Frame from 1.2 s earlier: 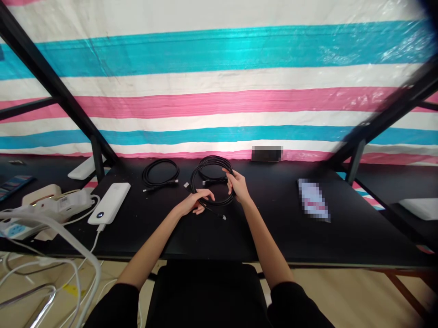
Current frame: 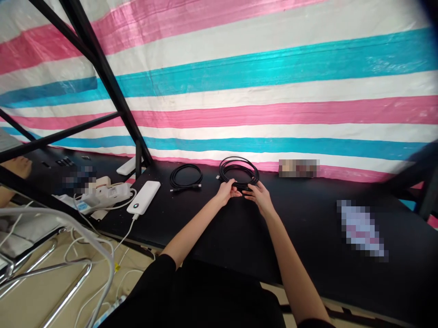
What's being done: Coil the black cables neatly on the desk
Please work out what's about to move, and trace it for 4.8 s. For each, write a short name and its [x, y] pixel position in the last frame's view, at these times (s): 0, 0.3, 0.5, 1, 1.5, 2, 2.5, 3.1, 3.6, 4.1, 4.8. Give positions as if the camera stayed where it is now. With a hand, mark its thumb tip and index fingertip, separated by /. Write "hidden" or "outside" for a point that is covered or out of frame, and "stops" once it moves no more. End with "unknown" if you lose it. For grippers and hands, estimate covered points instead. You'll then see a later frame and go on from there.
black coiled cable: [186, 178] [186, 178] [186, 178] [186, 178] [186, 178] [186, 178] [186, 178] [186, 177] [195, 194] [211, 205] [189, 204]
left hand: [235, 179]/[239, 182] [237, 179]/[239, 182] [237, 179]/[241, 182] [237, 181]/[245, 193] [227, 177]/[217, 176] [229, 179]/[223, 178] [217, 181]/[219, 182] [201, 180]/[197, 174] [200, 192]/[194, 190] [199, 197]/[198, 198] [182, 190]/[185, 188]
right hand: [248, 184]/[250, 179] [248, 185]/[252, 179] [251, 185]/[256, 176] [254, 184]/[259, 174] [257, 184]/[259, 180] [252, 184]/[256, 178] [264, 181]/[264, 180] [267, 186]/[265, 182] [273, 183]/[270, 179] [246, 186]/[242, 183] [239, 196]/[237, 186]

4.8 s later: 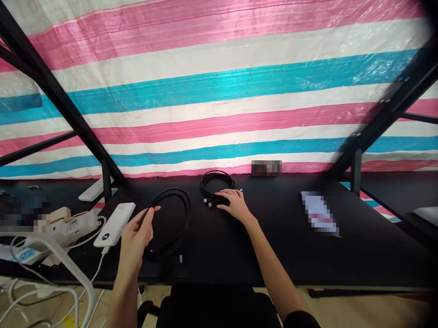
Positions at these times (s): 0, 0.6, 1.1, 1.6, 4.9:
black coiled cable: [166, 223] [165, 226] [177, 226] [200, 246] [223, 269]
right hand: [218, 204]/[215, 194] [216, 197]/[211, 192] [204, 205]/[194, 200] [233, 233]/[225, 225] [348, 266]/[335, 274]

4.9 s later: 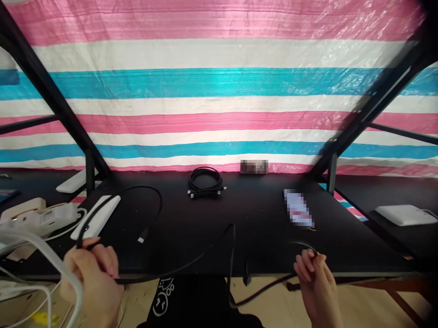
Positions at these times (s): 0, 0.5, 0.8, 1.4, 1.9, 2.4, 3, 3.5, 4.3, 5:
black coiled cable: [205, 253] [208, 264] [207, 248] [197, 210] [222, 228] [217, 303] [210, 316] [181, 313] [209, 287] [232, 269]
left hand: [85, 244]/[94, 250] [110, 252]/[123, 251] [113, 235]/[124, 234] [85, 217]/[95, 221] [63, 241]/[66, 261] [104, 263]/[120, 260] [96, 282]/[123, 260] [87, 261]/[120, 246] [209, 285]/[213, 286] [182, 270]/[171, 231]
right hand: [317, 252]/[307, 259] [311, 276]/[311, 291] [296, 258]/[294, 274] [300, 218]/[290, 234] [385, 264]/[369, 287] [351, 288]/[333, 281] [304, 318]/[289, 313] [232, 291]/[240, 315] [218, 277]/[219, 256] [298, 263]/[271, 275]

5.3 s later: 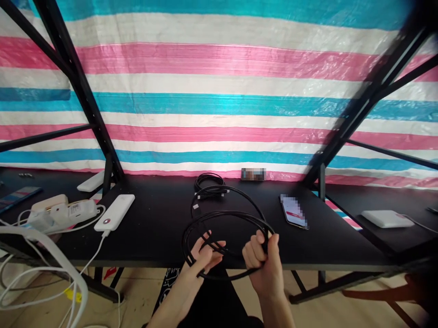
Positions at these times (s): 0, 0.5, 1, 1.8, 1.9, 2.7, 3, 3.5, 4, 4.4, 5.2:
black coiled cable: [227, 241] [225, 254] [224, 259] [214, 229] [214, 229] [214, 236] [220, 232] [206, 227] [210, 201] [213, 172] [212, 180]
left hand: [210, 248]/[211, 231] [202, 235]/[204, 240] [215, 237]/[209, 233] [205, 202]/[207, 219] [204, 201]/[207, 220] [195, 218]/[184, 237] [202, 232]/[190, 259] [189, 221]/[179, 244] [204, 204]/[198, 217] [208, 179]/[207, 185] [199, 179]/[197, 184]
right hand: [275, 230]/[257, 246] [246, 236]/[249, 214] [241, 234]/[239, 227] [222, 216]/[222, 206] [221, 215]/[220, 207] [233, 222]/[226, 228] [240, 223]/[231, 229] [226, 226]/[223, 217] [222, 208]/[220, 206] [223, 175]/[222, 174] [222, 180]/[222, 178]

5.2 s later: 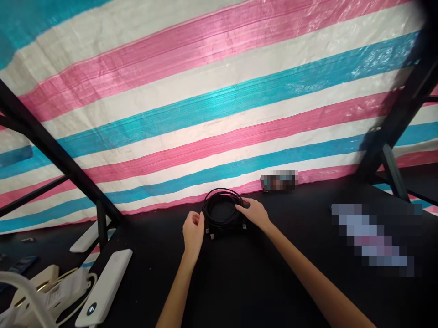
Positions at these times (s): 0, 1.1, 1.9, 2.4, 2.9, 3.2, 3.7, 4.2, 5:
left hand: [204, 213]/[203, 220] [193, 230]/[193, 227] [196, 233]/[200, 233] [196, 234]/[200, 234] [199, 237]/[204, 238] [197, 237]/[202, 237] [189, 238]/[194, 237] [197, 242]/[201, 242] [232, 236]/[225, 226]
right hand: [237, 205]/[237, 201] [257, 215]/[252, 214] [256, 215]/[251, 214] [256, 217]/[251, 216] [257, 218]/[251, 218] [257, 218]/[251, 217] [255, 222]/[250, 220] [258, 224]/[252, 221] [258, 222]/[254, 219]

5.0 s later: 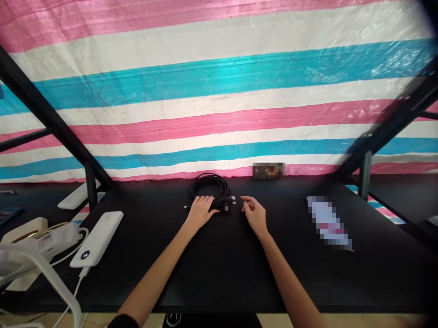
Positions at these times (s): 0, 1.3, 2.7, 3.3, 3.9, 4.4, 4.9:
black coiled cable: [209, 192] [154, 199] [159, 196] stops
black coiled cable: [208, 190] [153, 196] [213, 219] [213, 215] [217, 209] stops
black coiled cable: [210, 196] [154, 203] [158, 201] stops
left hand: [218, 210]/[214, 201] [157, 199]/[159, 198] [211, 236]/[210, 219] [181, 202]/[185, 204] [171, 204]/[171, 212] [169, 202]/[171, 215] [156, 195]/[161, 208]
right hand: [244, 202]/[241, 199] [234, 208]/[230, 203] [228, 205]/[227, 201] [247, 195]/[241, 199] [272, 192]/[262, 196] [267, 194]/[259, 192] [280, 194]/[272, 194]

